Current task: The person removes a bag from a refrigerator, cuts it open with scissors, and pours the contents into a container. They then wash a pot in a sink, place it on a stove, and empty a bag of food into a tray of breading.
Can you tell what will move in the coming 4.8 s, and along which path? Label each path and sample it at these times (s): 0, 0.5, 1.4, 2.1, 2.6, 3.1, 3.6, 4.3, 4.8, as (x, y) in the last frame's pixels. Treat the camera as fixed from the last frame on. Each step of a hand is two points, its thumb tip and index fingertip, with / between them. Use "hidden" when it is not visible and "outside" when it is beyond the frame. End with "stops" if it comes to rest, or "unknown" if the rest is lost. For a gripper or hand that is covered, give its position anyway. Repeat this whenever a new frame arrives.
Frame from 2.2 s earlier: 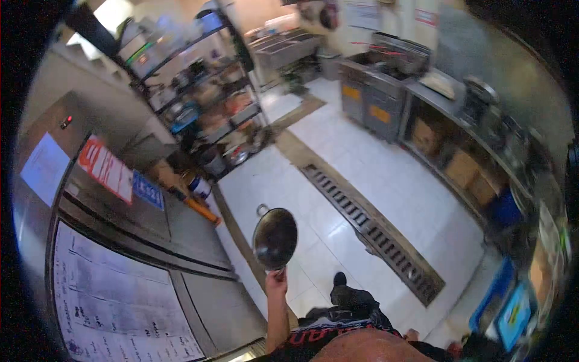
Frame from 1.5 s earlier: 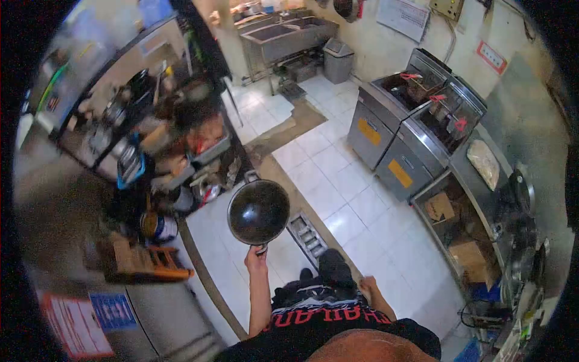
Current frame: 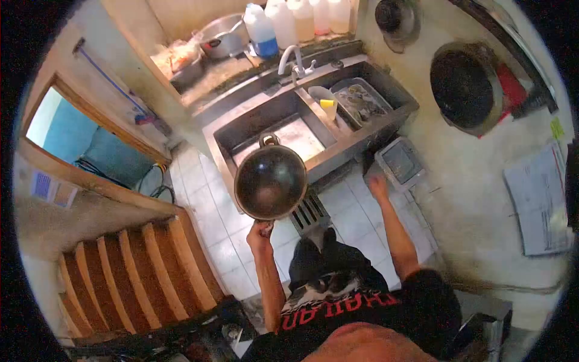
dark two-handled pot: (271, 182) (269, 127) (284, 140) (290, 151) (291, 166) (286, 139) (272, 123) (282, 135) (281, 138)
gray scouring pad: hidden hidden hidden (309, 82) (322, 112) (299, 123) (268, 140) (271, 136) (265, 142)
white faucet lever: (312, 65) (307, 59) (323, 84) (317, 74) (315, 72) (315, 72) (315, 72) hidden hidden
left hand: (263, 228)/(264, 221) (260, 153)/(262, 154) (279, 152)/(277, 155) (271, 161)/(264, 162) (265, 181)/(269, 182) (284, 151)/(283, 152) (271, 139)/(268, 138) (279, 155)/(278, 150) (278, 159)/(276, 157)
right hand: (371, 180)/(372, 179) (315, 71)/(312, 64) (281, 130)/(282, 132) (319, 74)/(320, 74) (316, 113)/(319, 114) (316, 103)/(319, 100) (268, 145)/(265, 138) (270, 138)/(266, 133) (266, 142)/(262, 136)

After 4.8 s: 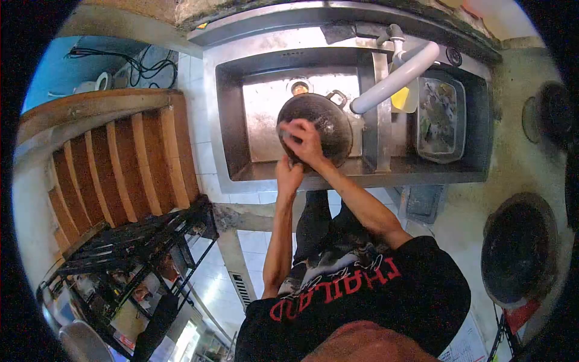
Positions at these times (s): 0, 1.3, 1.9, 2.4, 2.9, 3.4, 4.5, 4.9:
dark two-handled pot: (315, 129) (294, 117) (305, 125) (308, 126) (322, 127) (317, 128) (306, 114) (312, 108)
gray scouring pad: (289, 132) (303, 140) (331, 124) (337, 111) (294, 125) (298, 117) (420, 89) hidden
left hand: (295, 166)/(295, 155) (285, 156)/(283, 144) (288, 153)/(289, 144) (288, 156)/(286, 142) (298, 162)/(300, 151) (299, 165)/(298, 152) (284, 148)/(283, 138) (298, 144)/(297, 134)
right hand: (288, 138)/(285, 126) (306, 142)/(301, 136) (319, 140)/(319, 135) (333, 122)/(335, 116) (296, 131)/(290, 120) (297, 123)/(296, 111) (423, 92)/(431, 79) (408, 105)/(413, 89)

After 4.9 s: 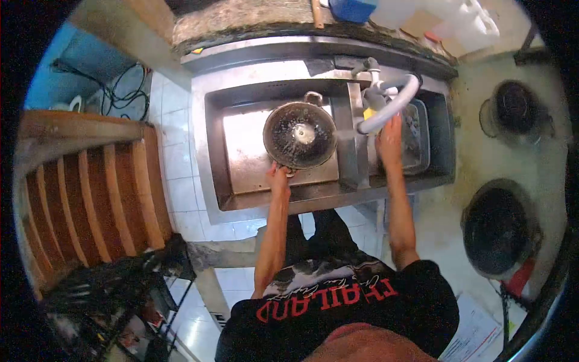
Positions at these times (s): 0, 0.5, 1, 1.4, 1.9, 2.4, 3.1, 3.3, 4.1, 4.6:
dark two-handled pot: (299, 135) (294, 151) (310, 137) (308, 132) (294, 138) (292, 147) (314, 126) (331, 141) (315, 147) (317, 144)
left hand: (288, 169)/(286, 160) (287, 179)/(286, 176) (301, 177)/(302, 167) (293, 171)/(288, 161) (282, 175)/(276, 166) (277, 168)/(280, 166) (322, 147)/(304, 136) (295, 137)/(296, 137) (297, 185)/(289, 170) (300, 185)/(291, 168)
right hand: (385, 125)/(389, 111) (311, 154)/(308, 153) (287, 140)/(285, 135) (280, 135)/(278, 128) (297, 164)/(294, 161) (301, 181)/(297, 172) (340, 137)/(336, 134) (360, 157)/(357, 154) (376, 140)/(377, 136) (394, 102)/(394, 100)

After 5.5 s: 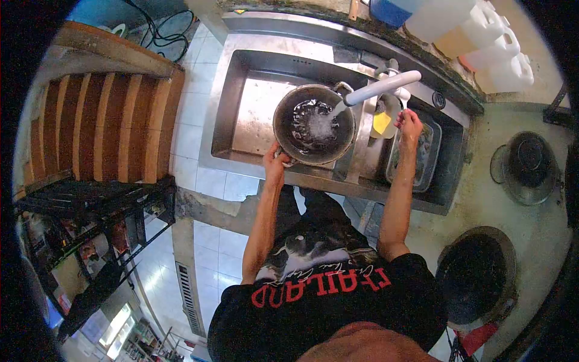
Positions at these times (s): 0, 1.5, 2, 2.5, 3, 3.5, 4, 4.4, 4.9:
dark two-handled pot: (314, 124) (281, 143) (158, 269) (147, 330) (148, 349) (144, 352) (140, 355) (144, 361) outside
left hand: (285, 156)/(282, 138) (260, 190)/(252, 167) (181, 295)/(169, 286) (163, 339)/(160, 338) (155, 352)/(156, 353) (149, 354)/(150, 355) (144, 356)/(146, 357) (146, 361)/outside outside
right hand: (406, 109)/(402, 109) (400, 112)/(393, 112) (214, 192)/(217, 195) (175, 259)/(181, 257) (133, 289)/(134, 289) (131, 305)/(131, 305) (125, 323)/(125, 323) (133, 330)/(132, 330) outside

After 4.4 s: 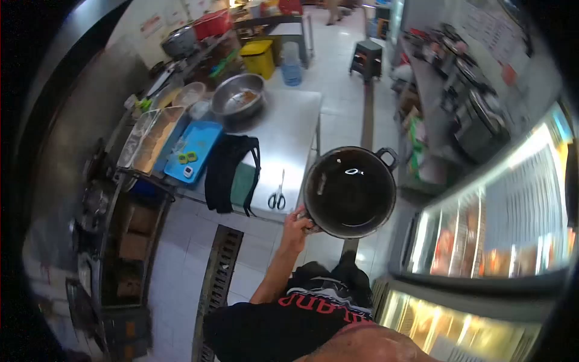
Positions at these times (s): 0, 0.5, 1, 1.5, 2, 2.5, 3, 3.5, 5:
dark two-handled pot: (349, 192) (347, 44) (312, 18) (252, 16) (187, 29) (142, 67) (133, 87) (132, 85) (139, 70)
left hand: (308, 224)/(311, 203) (333, 85)/(327, 77) (309, 49)/(303, 49) (248, 42)/(249, 44) (204, 58)/(205, 59) (155, 82)/(155, 83) (148, 97)/(148, 100) (149, 98)/(149, 101) (160, 68)/(159, 70)
right hand: (366, 310)/(365, 312) (384, 60)/(380, 67) (330, 35)/(329, 37) (265, 26)/(266, 26) (195, 31)/(196, 31) (149, 66)/(149, 68) (141, 88)/(141, 89) (142, 87)/(142, 89) (166, 68)/(166, 69)

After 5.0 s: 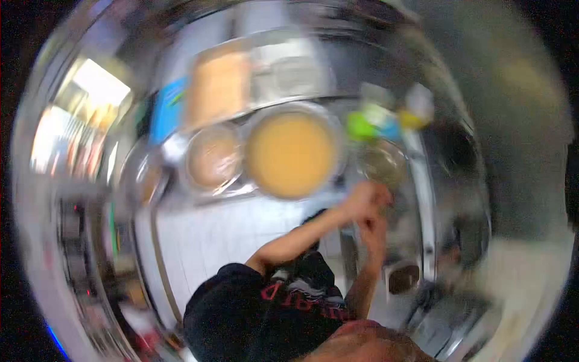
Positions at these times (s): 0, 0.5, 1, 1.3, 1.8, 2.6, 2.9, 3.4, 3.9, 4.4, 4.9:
glass refrigerator door with paper sheet: (95, 95) (95, 95) (95, 95) (95, 95) (95, 95) (82, 98) (79, 99) (80, 92) (112, 57) (123, 46) (92, 58)
left hand: (381, 204)/(382, 199) (194, 294)/(195, 297) (120, 260)/(121, 260) (91, 245)/(92, 245) (71, 196)/(73, 196) (79, 114)/(77, 116) (80, 111)/(76, 116) (87, 98)/(83, 102) (89, 100)/(88, 102) (89, 105)/(89, 106) (85, 114)/(85, 115)
right hand: (357, 214)/(358, 213) (242, 255)/(243, 248) (119, 245)/(120, 247) (92, 222)/(93, 222) (92, 193)/(95, 190) (92, 117)/(94, 115) (109, 102)/(111, 100) (102, 84)/(103, 84) (121, 64)/(123, 65) (129, 46)/(131, 47) (83, 90)/(84, 91)

